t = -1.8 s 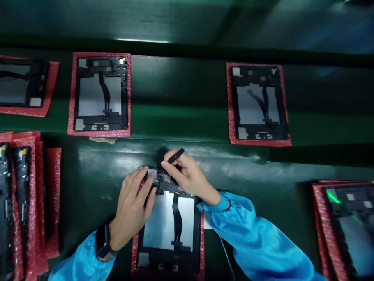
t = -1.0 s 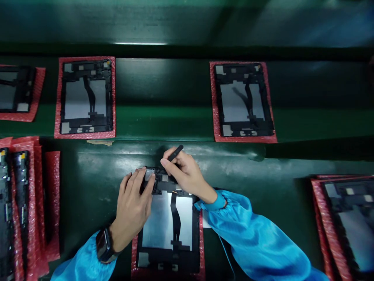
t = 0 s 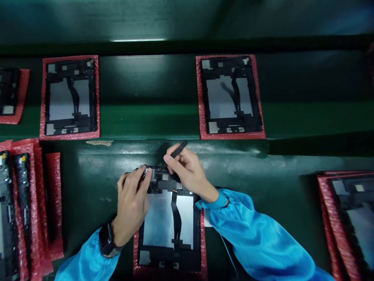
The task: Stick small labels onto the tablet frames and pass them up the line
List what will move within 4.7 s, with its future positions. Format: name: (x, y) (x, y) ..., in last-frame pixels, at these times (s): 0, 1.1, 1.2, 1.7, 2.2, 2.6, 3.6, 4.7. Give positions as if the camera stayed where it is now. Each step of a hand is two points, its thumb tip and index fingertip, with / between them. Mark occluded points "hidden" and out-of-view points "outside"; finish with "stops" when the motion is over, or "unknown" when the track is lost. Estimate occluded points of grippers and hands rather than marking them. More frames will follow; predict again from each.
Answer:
black tweezers: (176, 152) (193, 165) (190, 165) (194, 160) (201, 162) (212, 161) (236, 162) (274, 195)
left hand: (142, 187)/(154, 170) (154, 191)/(154, 182) (156, 192)/(155, 183) (163, 194)/(170, 183) (173, 193)/(183, 184) (183, 195)/(192, 185) (209, 190)/(204, 182) (222, 185)/(229, 170)
right hand: (164, 156)/(167, 160) (181, 174)/(177, 174) (179, 171)/(176, 171) (186, 158)/(185, 165) (193, 158)/(191, 166) (205, 159)/(202, 166) (232, 158)/(224, 163) (250, 184)/(247, 186)

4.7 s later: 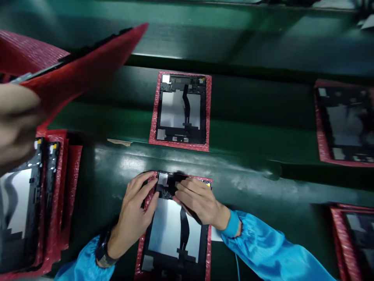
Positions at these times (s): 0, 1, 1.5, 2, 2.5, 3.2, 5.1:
black tweezers: (190, 209) (236, 184) (292, 194) (352, 172) (319, 169) outside hidden
left hand: (155, 193)/(162, 179) (210, 172)/(216, 164) (249, 180)/(263, 171) (294, 180)/(306, 173) (292, 181)/(300, 175) (348, 198)/(364, 191) unknown
right hand: (176, 196)/(170, 196) (223, 175)/(222, 176) (274, 180)/(271, 182) (345, 171)/(334, 175) (314, 170)/(309, 174) outside unknown

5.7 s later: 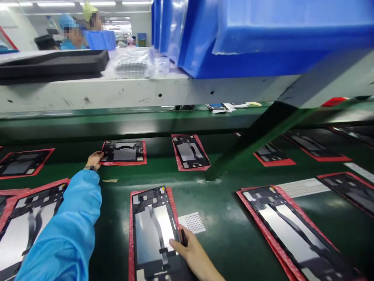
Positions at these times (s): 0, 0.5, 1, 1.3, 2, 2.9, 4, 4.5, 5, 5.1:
black tweezers: (184, 238) (190, 212) (180, 197) (181, 196) (172, 188) (175, 189) (194, 197) (195, 196) (184, 192) (184, 192)
tablet frame on red bubble wrap: (126, 186) (136, 163) stops
tablet frame on red bubble wrap: (157, 237) (179, 214) stops
right hand: (167, 240)/(167, 229) (186, 210)/(184, 213) (177, 198)/(178, 198) (176, 196)/(178, 197) (169, 189)/(170, 189) (172, 190)/(173, 191) (190, 198)/(191, 199) (191, 196)/(192, 197) (180, 193)/(181, 193) (181, 193)/(182, 194)

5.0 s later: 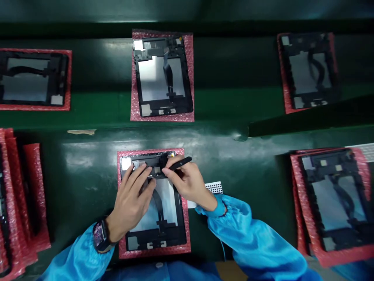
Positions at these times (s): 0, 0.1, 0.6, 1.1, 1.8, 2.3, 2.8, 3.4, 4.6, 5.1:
black tweezers: (176, 165) (178, 165) (184, 165) (206, 161) (260, 182) (191, 141) (187, 141) (207, 131) outside outside
tablet frame on red bubble wrap: (153, 203) (153, 203) (153, 203) (153, 203) (153, 203) (153, 203) (153, 203) (153, 203) (163, 174) (110, 142)
tablet frame on red bubble wrap: (162, 76) (162, 76) (162, 76) (162, 76) (162, 76) (162, 76) (162, 76) (162, 76) (167, 44) (192, 209)
left hand: (148, 187)/(157, 182) (150, 187)/(158, 181) (158, 186)/(167, 176) (162, 186)/(176, 176) (172, 185)/(189, 176) (163, 176)/(165, 160) (171, 177)/(176, 162) (178, 178)/(187, 161) (122, 158)/(127, 162) unknown
right hand: (163, 169)/(166, 171) (164, 169)/(167, 172) (171, 169)/(172, 171) (195, 166)/(196, 168) (247, 183)/(246, 186) (183, 152)/(186, 154) (176, 150)/(179, 151) (200, 135)/(200, 142) outside/(224, 16) outside/(283, 280)

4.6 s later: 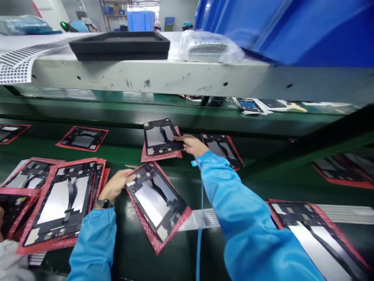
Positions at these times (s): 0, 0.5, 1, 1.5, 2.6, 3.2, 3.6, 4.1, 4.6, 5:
black tweezers: (182, 139) (207, 235) (208, 204) (145, 192) (156, 191) (157, 186) (143, 174) (146, 177) (170, 190) (175, 195)
tablet frame on red bubble wrap: (157, 203) (129, 170) (106, 143) stops
tablet frame on red bubble wrap: (162, 138) (170, 225) (131, 219) stops
right hand: (171, 137)/(172, 140) (193, 232)/(189, 231) (200, 202)/(195, 212) (138, 192)/(142, 195) (150, 191)/(152, 194) (150, 184)/(152, 188) (138, 175)/(139, 177) (141, 178)/(142, 181) (165, 190)/(166, 194) (169, 195)/(171, 199)

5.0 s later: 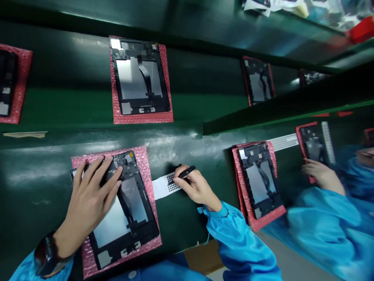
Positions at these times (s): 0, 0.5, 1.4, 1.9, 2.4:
black tweezers: (183, 174) (148, 162) (195, 164) (207, 173) (179, 157)
left hand: (116, 183)/(123, 168) (127, 190)/(129, 184) (138, 186)/(141, 176) (141, 187)/(151, 175) (134, 178)/(132, 162)
right hand: (175, 177)/(176, 180) (139, 169)/(140, 172) (177, 169)/(178, 170) (200, 176)/(199, 179) (170, 166)/(170, 169)

